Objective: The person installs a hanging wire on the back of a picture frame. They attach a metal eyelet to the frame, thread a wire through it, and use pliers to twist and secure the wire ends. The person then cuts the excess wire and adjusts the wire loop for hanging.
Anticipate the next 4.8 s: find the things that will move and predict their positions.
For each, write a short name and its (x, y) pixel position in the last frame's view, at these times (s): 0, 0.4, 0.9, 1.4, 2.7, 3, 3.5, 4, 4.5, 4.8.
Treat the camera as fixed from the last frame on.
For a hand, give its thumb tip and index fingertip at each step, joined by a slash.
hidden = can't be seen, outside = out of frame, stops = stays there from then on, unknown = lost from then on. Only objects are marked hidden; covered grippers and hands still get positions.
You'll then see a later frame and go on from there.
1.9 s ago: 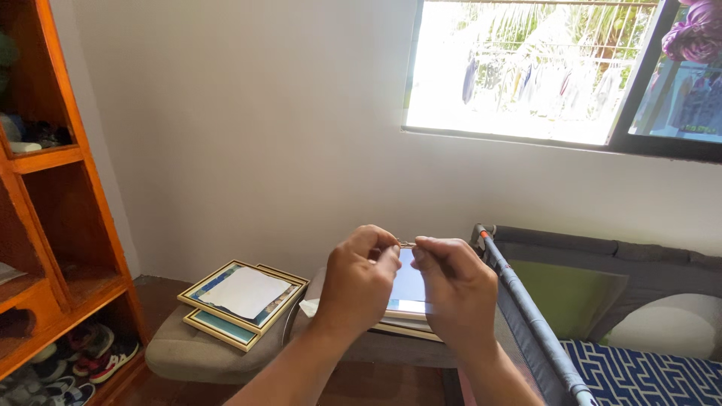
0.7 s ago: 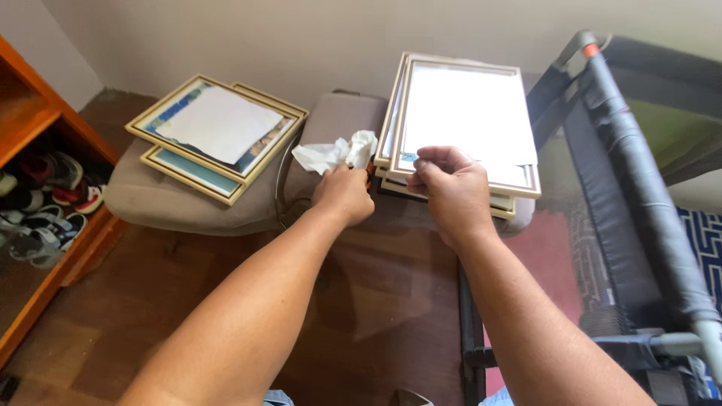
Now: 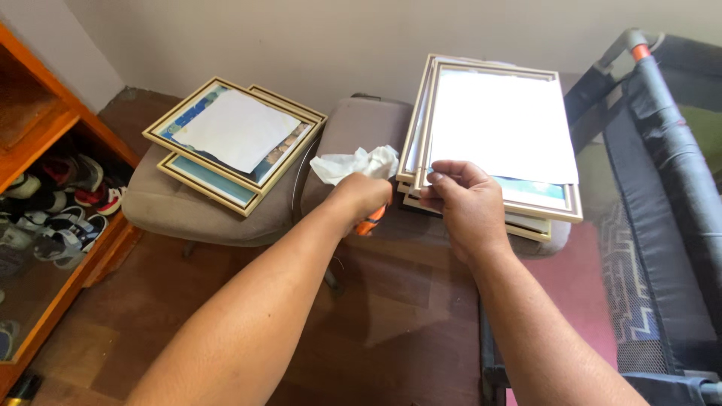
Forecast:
orange and black pliers: (371, 217) (357, 200) (448, 143) hidden hidden outside (683, 133) (616, 166) (537, 203) (553, 253)
short thin metal wire: (428, 173) (458, 161) (569, 93) hidden outside hidden hidden outside outside (721, 129)
left hand: (388, 197)/(383, 205) (367, 191)/(367, 202) (432, 227)/(452, 165) unknown
right hand: (435, 173)/(430, 165) (469, 165)/(462, 157) (616, 84)/(597, 60) unknown

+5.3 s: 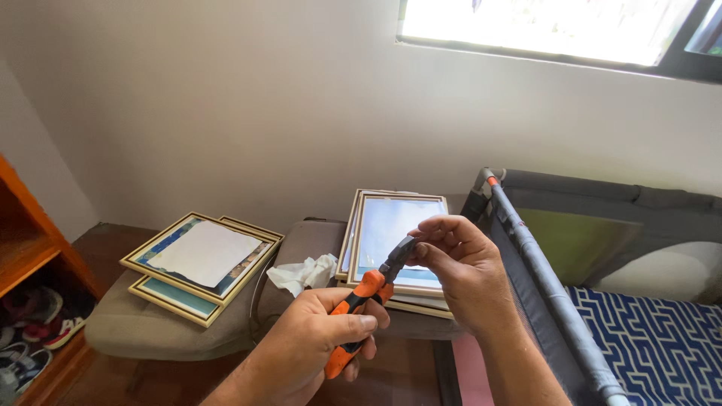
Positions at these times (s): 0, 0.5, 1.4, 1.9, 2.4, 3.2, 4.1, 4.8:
orange and black pliers: (370, 291) (356, 287) (352, 294) (340, 283) (344, 300) (355, 312) (340, 323) (356, 327)
short thin metal wire: (413, 239) (402, 239) (400, 245) (408, 242) (412, 256) (429, 272) (418, 281) (430, 272)
left hand: (373, 319)/(388, 312) (346, 299)/(368, 288) (346, 317)/(366, 315) (323, 329)/(329, 281) (310, 334)/(323, 293) (322, 338)/(332, 306) (316, 345)/(311, 328) (343, 368)/(368, 338)
right hand: (420, 244)/(420, 229) (409, 247)/(407, 234) (420, 243)/(406, 244) (425, 242)/(412, 247) (431, 252)/(417, 260) (446, 264)/(438, 277) (436, 266)/(419, 273) (441, 252)/(427, 268)

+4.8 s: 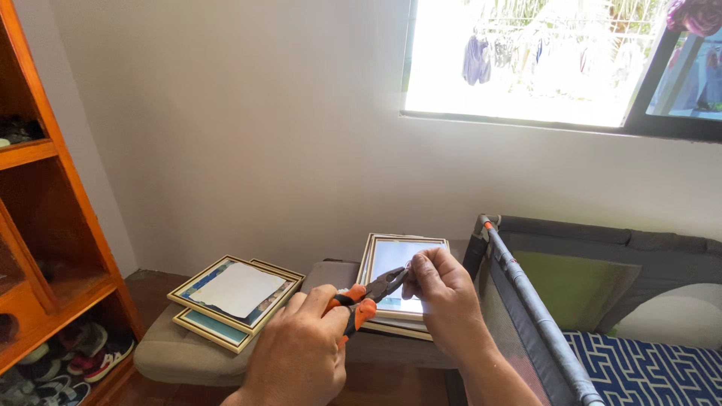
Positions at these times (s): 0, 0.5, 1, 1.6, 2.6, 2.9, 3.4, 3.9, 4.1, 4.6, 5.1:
orange and black pliers: (357, 303) (350, 302) (351, 303) (351, 295) (356, 318) (357, 314) (358, 302) (357, 301) (356, 305) (353, 323) (354, 315)
short thin metal wire: (408, 267) (402, 277) (412, 270) (404, 273) (404, 279) (410, 275) (411, 275) (407, 276) (405, 277) (404, 283) (409, 277)
left hand: (347, 330)/(364, 311) (324, 322)/(329, 309) (329, 327)/(332, 308) (332, 311)/(335, 285) (347, 357)/(347, 358) (347, 351)/(368, 344) (337, 324)/(337, 303) (333, 324)/(336, 301) (327, 328)/(331, 319) (334, 353)/(353, 357) (338, 354)/(345, 317)
right hand: (417, 255)/(408, 268) (412, 268)/(405, 278) (428, 263)/(417, 270) (417, 265)/(410, 275) (416, 272)/(409, 278) (423, 267)/(415, 271) (419, 265)/(416, 275) (416, 267)/(414, 279) (415, 270)/(411, 280) (421, 271)/(413, 276) (423, 266)/(417, 273)

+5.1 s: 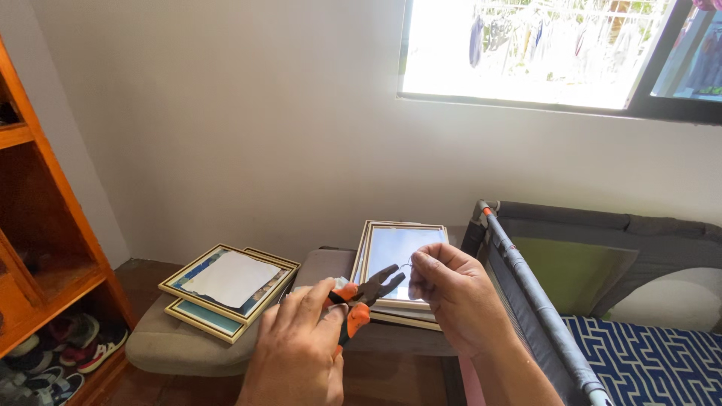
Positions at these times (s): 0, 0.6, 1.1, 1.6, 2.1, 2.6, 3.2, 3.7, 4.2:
orange and black pliers: (350, 307) (347, 313) (358, 320) (352, 307) (347, 303) (347, 311) (354, 322) (356, 305) (352, 308)
left hand: (334, 348)/(340, 309) (327, 347)/(341, 315) (348, 363)/(367, 332) (339, 325)/(337, 307) (333, 317)/(329, 301) (324, 335)/(327, 321) (345, 371)/(363, 353) (338, 331)/(341, 307) (338, 330)/(341, 309)

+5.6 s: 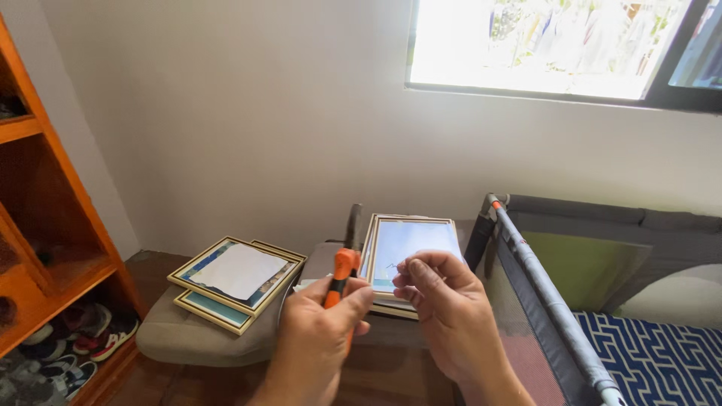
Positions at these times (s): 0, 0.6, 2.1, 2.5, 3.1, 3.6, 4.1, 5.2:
orange and black pliers: (343, 267) (359, 241) (361, 232) (360, 239) (372, 246) (383, 248) (350, 235) (367, 256)
short thin metal wire: (395, 266) (388, 273) (396, 257) (387, 267) (380, 275) (394, 261) (388, 267) (393, 276)
left hand: (367, 289)/(370, 290) (378, 273)/(377, 270) (391, 265)/(386, 271) (377, 271)/(379, 280) (378, 283)/(367, 290) (384, 287)/(377, 276) (360, 260)/(358, 262) (375, 287)/(366, 284)
right hand: (423, 267)/(414, 264) (396, 269)/(385, 272) (420, 251)/(408, 256) (405, 262)/(397, 255) (388, 285)/(379, 270) (402, 246)/(389, 246) (396, 275)/(387, 284) (413, 252)/(404, 262)

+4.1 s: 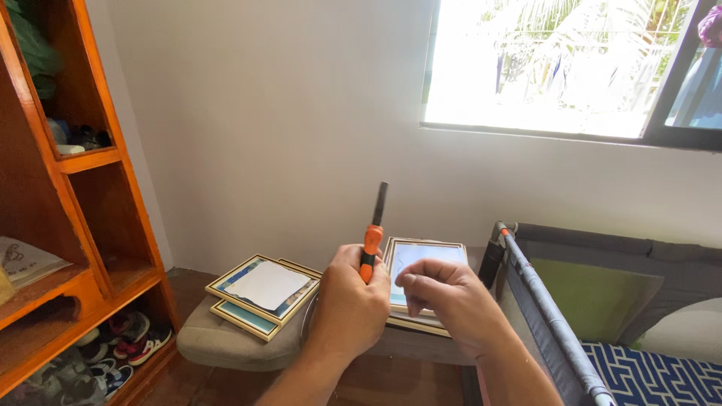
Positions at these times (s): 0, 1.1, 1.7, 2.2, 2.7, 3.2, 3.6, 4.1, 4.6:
orange and black pliers: (372, 240) (385, 258) (379, 255) (382, 243) (366, 242) (390, 261) (379, 248) (383, 249) (379, 273)
short thin metal wire: (402, 268) (405, 277) (404, 275) (394, 282) (395, 282) (404, 279) (400, 264) (394, 266) (397, 280)
left hand: (380, 259)/(378, 262) (390, 281)/(384, 281) (387, 277)/(384, 284) (397, 261)/(393, 276) (384, 252)/(375, 265) (403, 281)/(395, 280) (393, 269)/(390, 265) (390, 269)/(382, 261) (389, 288)/(392, 293)
right hand: (408, 275)/(400, 283) (422, 257)/(415, 266) (427, 261)/(413, 271) (396, 288)/(388, 289) (404, 279)/(399, 290) (409, 269)/(401, 278) (422, 260)/(411, 262) (405, 267)/(392, 274) (408, 279)/(407, 268)

